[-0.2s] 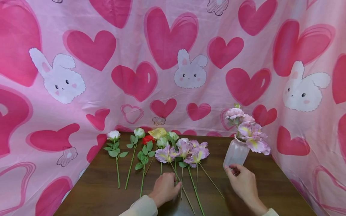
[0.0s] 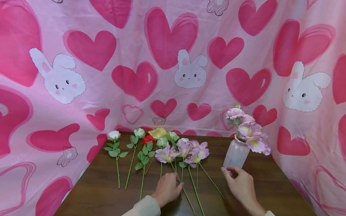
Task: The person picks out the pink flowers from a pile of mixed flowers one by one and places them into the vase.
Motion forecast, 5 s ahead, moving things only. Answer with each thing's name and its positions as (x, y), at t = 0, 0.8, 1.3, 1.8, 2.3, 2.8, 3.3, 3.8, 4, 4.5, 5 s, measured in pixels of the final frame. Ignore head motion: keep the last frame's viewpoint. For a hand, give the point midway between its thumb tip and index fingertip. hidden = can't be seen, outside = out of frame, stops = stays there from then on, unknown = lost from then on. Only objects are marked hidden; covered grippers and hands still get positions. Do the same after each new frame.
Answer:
pink iris flower: (185, 149) (185, 149) (185, 148) (185, 145) (185, 142) (190, 142) (199, 147) (206, 149) (208, 150) (215, 154) (219, 157)
left hand: (182, 186) (183, 185) (182, 184) (181, 180) (181, 178) (185, 180) (189, 183) (193, 186) (194, 187) (198, 190) (200, 191)
right hand: (225, 171) (221, 176) (221, 177) (221, 177) (221, 177) (220, 177) (220, 178) (217, 177) (216, 177) (211, 177) (208, 177)

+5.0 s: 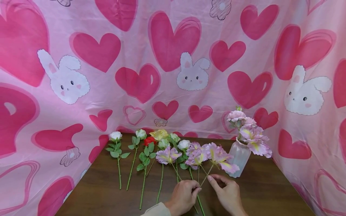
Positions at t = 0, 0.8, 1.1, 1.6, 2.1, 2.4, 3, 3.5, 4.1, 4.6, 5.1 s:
pink iris flower: (221, 158) (226, 163) (228, 162) (239, 157) (251, 146) (258, 141) (274, 128) (280, 124) (256, 128) (259, 125) (260, 126)
left hand: (201, 192) (204, 194) (205, 194) (198, 192) (189, 189) (185, 189) stops
right hand: (210, 178) (211, 178) (211, 178) (221, 170) (233, 159) (239, 153) (254, 137) (259, 130) (246, 135) stops

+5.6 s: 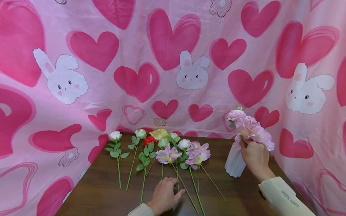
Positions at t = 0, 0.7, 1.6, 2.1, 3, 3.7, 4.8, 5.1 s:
pink iris flower: (169, 155) (169, 155) (169, 155) (169, 155) (169, 155) (168, 155) (180, 139) (185, 139)
left hand: (183, 191) (183, 192) (183, 189) (184, 189) (186, 193) (183, 192) (180, 183) (182, 183)
right hand: (244, 143) (239, 159) (225, 174) (220, 185) (220, 188) stops

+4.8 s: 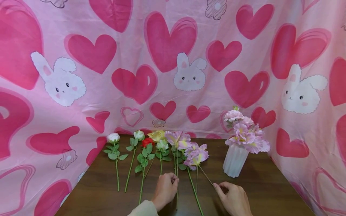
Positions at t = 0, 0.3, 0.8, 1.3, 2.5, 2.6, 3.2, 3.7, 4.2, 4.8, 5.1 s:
pink iris flower: (178, 140) (183, 140) (192, 143) (198, 146) (212, 151) (212, 151) (218, 152) (222, 153) (225, 155) (228, 156) (230, 155)
left hand: (179, 184) (180, 184) (185, 186) (188, 188) (194, 192) (194, 192) (196, 191) (199, 191) stops
right hand: (217, 189) (217, 189) (215, 188) (214, 187) (207, 178) (207, 178) (207, 175) (208, 174) (211, 174) (211, 175) (214, 174)

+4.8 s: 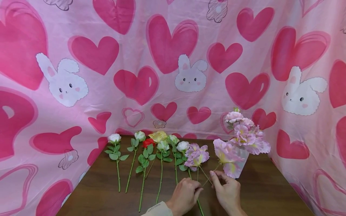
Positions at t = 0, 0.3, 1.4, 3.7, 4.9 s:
pink iris flower: (229, 157) (231, 156) (251, 145) (261, 135) (252, 134)
left hand: (203, 192) (201, 191) (187, 187) (184, 189) (185, 190)
right hand: (211, 176) (214, 175) (237, 163) (257, 140) (249, 141)

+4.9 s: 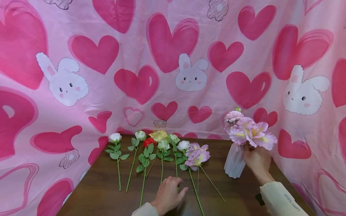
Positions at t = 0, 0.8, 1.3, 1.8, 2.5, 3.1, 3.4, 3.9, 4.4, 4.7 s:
left hand: (185, 190) (185, 190) (185, 190) (186, 189) (193, 187) (204, 184) (207, 185) (210, 185) (211, 182) (210, 180)
right hand: (250, 141) (248, 147) (241, 157) (234, 168) (226, 185) (225, 192) (225, 194) (227, 194) stops

